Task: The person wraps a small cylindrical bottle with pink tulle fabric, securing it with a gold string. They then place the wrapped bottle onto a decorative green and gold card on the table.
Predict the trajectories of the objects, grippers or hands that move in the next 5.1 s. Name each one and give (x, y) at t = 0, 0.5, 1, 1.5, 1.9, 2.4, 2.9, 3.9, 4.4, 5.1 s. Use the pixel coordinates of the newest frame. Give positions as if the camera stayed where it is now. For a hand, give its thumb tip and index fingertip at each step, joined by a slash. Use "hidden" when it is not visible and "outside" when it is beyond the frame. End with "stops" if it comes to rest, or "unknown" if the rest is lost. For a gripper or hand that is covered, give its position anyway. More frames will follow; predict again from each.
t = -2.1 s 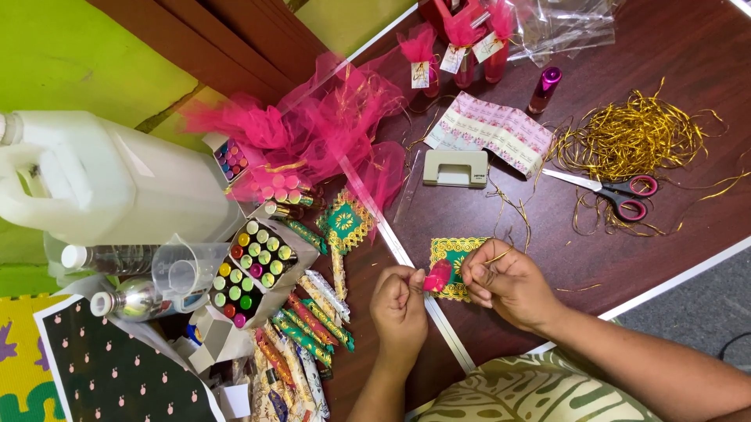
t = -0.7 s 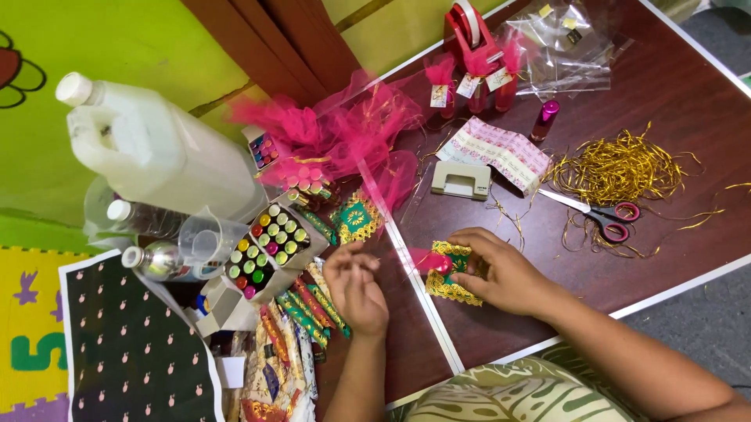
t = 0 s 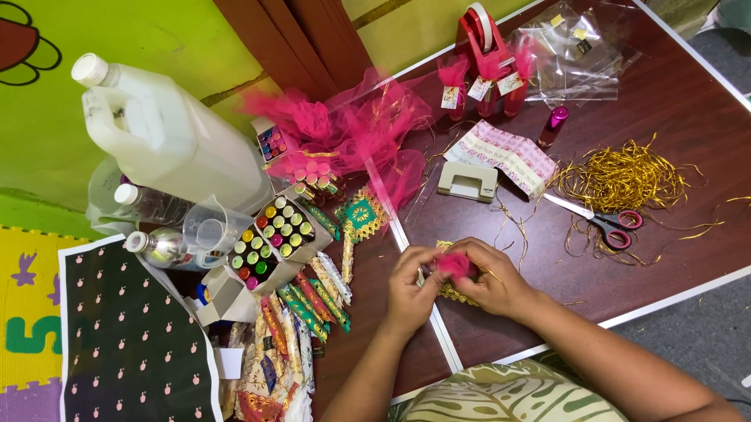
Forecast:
small bottle wrapped in pink tulle: (454, 266) (438, 259) (437, 263) (437, 264) (437, 259) (438, 257) (436, 250) (437, 247) (444, 256) (444, 256)
piece of gold string: (493, 275) (469, 253) (492, 271) (496, 276) (471, 272) (488, 285) (505, 296) (480, 343) (470, 289) (454, 264)
left hand: (448, 269)/(442, 245) (445, 264)/(443, 252) (442, 264)/(439, 264) (442, 264)/(435, 271) (445, 264)/(442, 258) (419, 270)/(420, 242) (455, 267)/(443, 260) (448, 266)/(443, 249) (438, 279)/(431, 271) (432, 275)/(436, 273)
right hand: (452, 275)/(449, 263) (448, 268)/(450, 251) (446, 269)/(450, 261) (449, 269)/(450, 266) (453, 279)/(454, 260) (510, 264)/(491, 254) (529, 238)/(510, 225) (470, 320)/(467, 322) (495, 280)/(483, 289) (501, 228)/(482, 248)

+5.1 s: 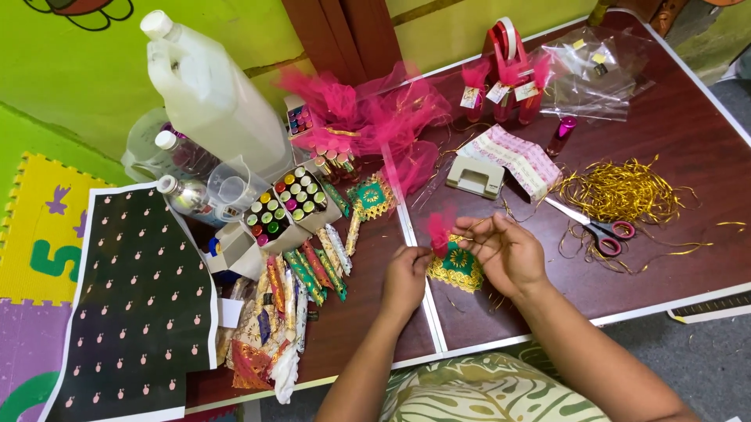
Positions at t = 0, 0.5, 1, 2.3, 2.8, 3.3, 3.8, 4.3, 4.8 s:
small bottle wrapped in pink tulle: (440, 237) (440, 237) (440, 237) (440, 237) (440, 229) (454, 214) (463, 224) (453, 229) (456, 228)
piece of gold string: (451, 245) (445, 242) (439, 250) (436, 265) (438, 253) (439, 241) hidden hidden hidden
left hand: (429, 256)/(432, 255) (406, 240)/(408, 248) (405, 230)/(404, 236) (444, 323)/(434, 314) (420, 238)/(423, 216) (439, 246)/(438, 232) (449, 266)/(447, 255) (437, 251)/(435, 246) (436, 252)/(434, 254)
right hand: (497, 214)/(477, 229) (492, 207)/(482, 223) (489, 207)/(495, 230) (503, 303)/(489, 277) (456, 249)/(441, 224) (452, 236)/(443, 222) (457, 247)/(450, 232) (456, 247)/(449, 238) (471, 247)/(459, 239)

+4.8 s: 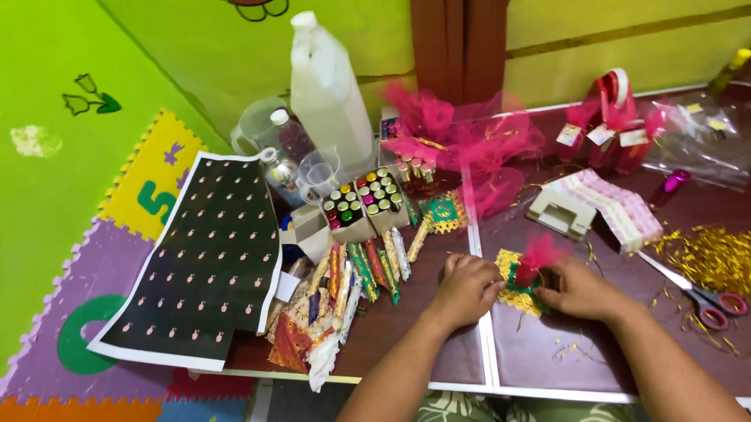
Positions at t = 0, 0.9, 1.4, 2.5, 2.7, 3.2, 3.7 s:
pink and white patterned paper sheet: (608, 204) (608, 204) (608, 204) (608, 204) (608, 204) (606, 200) (637, 198)
left hand: (502, 285)/(499, 287) (499, 287)/(498, 285) (495, 281)/(494, 281) (495, 281)/(494, 280) (490, 274)/(489, 277) (486, 270)/(486, 273) (485, 266)/(486, 266)
right hand: (539, 291)/(526, 279) (554, 261)/(545, 251) (560, 256)/(549, 250) (629, 228)/(624, 221) (631, 227)/(625, 220) (626, 231)/(629, 228) (667, 206)/(671, 208)

